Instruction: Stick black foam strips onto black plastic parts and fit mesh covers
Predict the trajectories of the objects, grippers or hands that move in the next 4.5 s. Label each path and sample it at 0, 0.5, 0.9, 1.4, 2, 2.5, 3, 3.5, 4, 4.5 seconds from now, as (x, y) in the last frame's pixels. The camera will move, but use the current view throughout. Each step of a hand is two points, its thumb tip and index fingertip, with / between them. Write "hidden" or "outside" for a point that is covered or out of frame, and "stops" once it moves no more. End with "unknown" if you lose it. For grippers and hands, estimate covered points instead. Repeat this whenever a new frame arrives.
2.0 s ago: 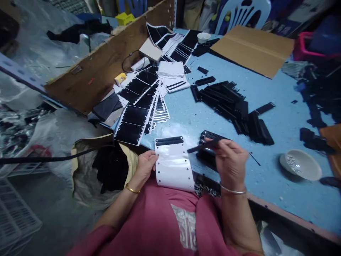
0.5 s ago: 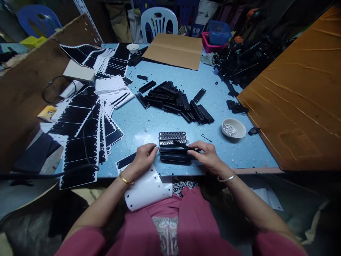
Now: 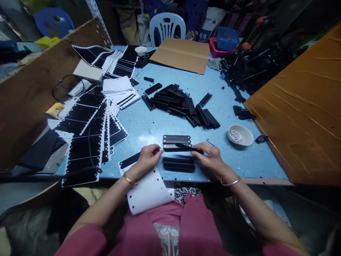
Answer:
black foam strip: (190, 148) (180, 151) (175, 149) stops
right hand: (192, 151)/(192, 150) (189, 153)/(188, 152) (182, 151)/(181, 152) stops

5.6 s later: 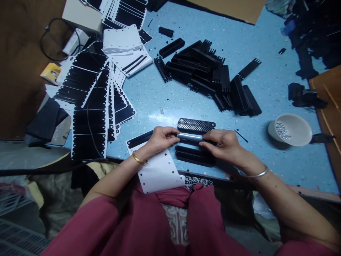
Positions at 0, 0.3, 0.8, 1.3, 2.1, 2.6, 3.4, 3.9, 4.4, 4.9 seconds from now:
left hand: (179, 140)/(181, 136) (179, 140)/(181, 135) (179, 140)/(181, 135) (180, 138)/(181, 136) (180, 134)/(180, 135) (180, 141)/(181, 135) (180, 141)/(181, 136) (183, 142)/(181, 136) (183, 137)/(181, 137) (183, 137)/(182, 137)

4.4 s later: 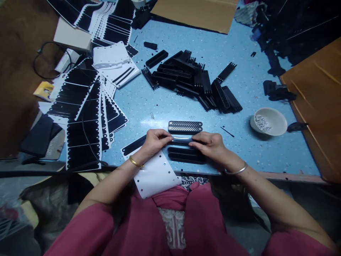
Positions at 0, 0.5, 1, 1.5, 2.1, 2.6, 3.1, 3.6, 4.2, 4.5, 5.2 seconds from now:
right hand: (190, 143)/(189, 141) (192, 143)/(189, 140) (192, 143)/(190, 139) (203, 147)/(206, 141) (197, 145)/(199, 139) (199, 137)/(201, 143) (191, 140)/(198, 142) (199, 131)/(201, 142) (186, 135)/(198, 143) (201, 133)/(200, 138) (204, 132)/(201, 136)

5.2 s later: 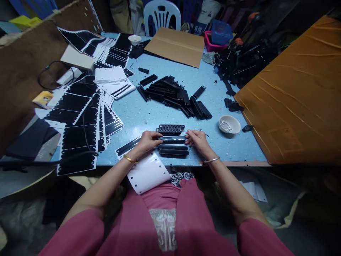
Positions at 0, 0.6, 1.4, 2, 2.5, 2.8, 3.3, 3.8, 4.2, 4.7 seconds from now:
black foam strip: (129, 146) (129, 146) (129, 146) (129, 146) (132, 160) (136, 155) (137, 145) (177, 134) (174, 143) (177, 140)
white backing sheet with black dots: (146, 169) (146, 169) (146, 169) (139, 170) (140, 181) (144, 180) (142, 171) (143, 155) stops
left hand: (162, 141)/(164, 137) (169, 156)/(169, 142) (168, 154)/(171, 144) (117, 171)/(118, 177) (118, 175)/(119, 172) (122, 170)/(122, 171) (120, 159)/(121, 159) (141, 135)/(140, 140) (169, 138)/(167, 144) (163, 135)/(161, 137)
right hand: (186, 130)/(185, 136) (178, 142)/(178, 140) (189, 140)/(185, 134) (137, 163)/(127, 159) (130, 173)/(126, 167) (127, 168)/(124, 162) (146, 135)/(143, 138) (177, 134)/(176, 140) (173, 145)/(172, 138) (180, 137)/(181, 138)

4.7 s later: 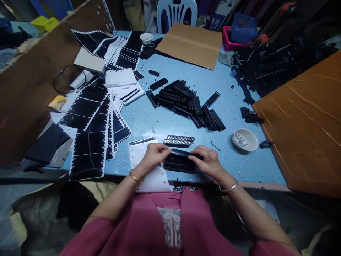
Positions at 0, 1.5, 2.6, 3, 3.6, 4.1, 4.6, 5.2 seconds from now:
black foam strip: (185, 154) (177, 143) (176, 144) (177, 143) (177, 142) (181, 143) (181, 145) (172, 152)
white backing sheet with black dots: (151, 169) (151, 169) (151, 169) (151, 169) (151, 169) (151, 169) (151, 169) (141, 172)
black plastic part with mesh: (177, 143) (178, 146) (176, 146) (177, 146) (177, 145) (181, 145) (181, 148) (172, 155)
left hand: (171, 150)/(169, 152) (168, 149)/(171, 144) (169, 143)/(170, 144) (170, 144)/(170, 143) (171, 143)/(170, 143) (170, 143)/(170, 143) (167, 145)/(169, 143) (107, 179)/(91, 162)
right hand: (190, 155)/(190, 156) (185, 146)/(183, 144) (184, 146)/(182, 145) (184, 146)/(183, 144) (184, 145)/(184, 143) (202, 141)/(200, 143) (196, 143)/(195, 148) (139, 192)/(128, 187)

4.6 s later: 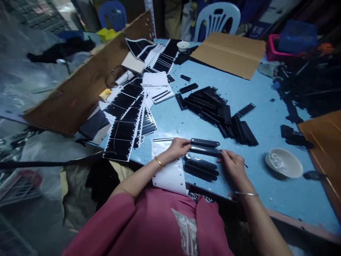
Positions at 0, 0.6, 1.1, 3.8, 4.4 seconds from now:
black foam strip: (205, 149) (199, 152) stops
white backing sheet with black dots: (168, 168) (164, 165) (161, 174) stops
black plastic part with mesh: (205, 152) (198, 155) stops
sheet of black foam strips: (123, 134) (124, 136) (143, 133) (127, 126) (127, 126)
white backing sheet with leftover strips: (158, 88) (158, 88) (158, 88) (163, 122) (152, 135)
left hand: (189, 147)/(192, 145) (130, 164)/(120, 146) (135, 169)/(144, 157) (116, 140)/(112, 140) (155, 155)/(154, 154)
right hand: (222, 151)/(219, 156) (159, 183)/(151, 175) (159, 157)/(156, 156) (178, 135)/(172, 131) (158, 154)/(156, 150)

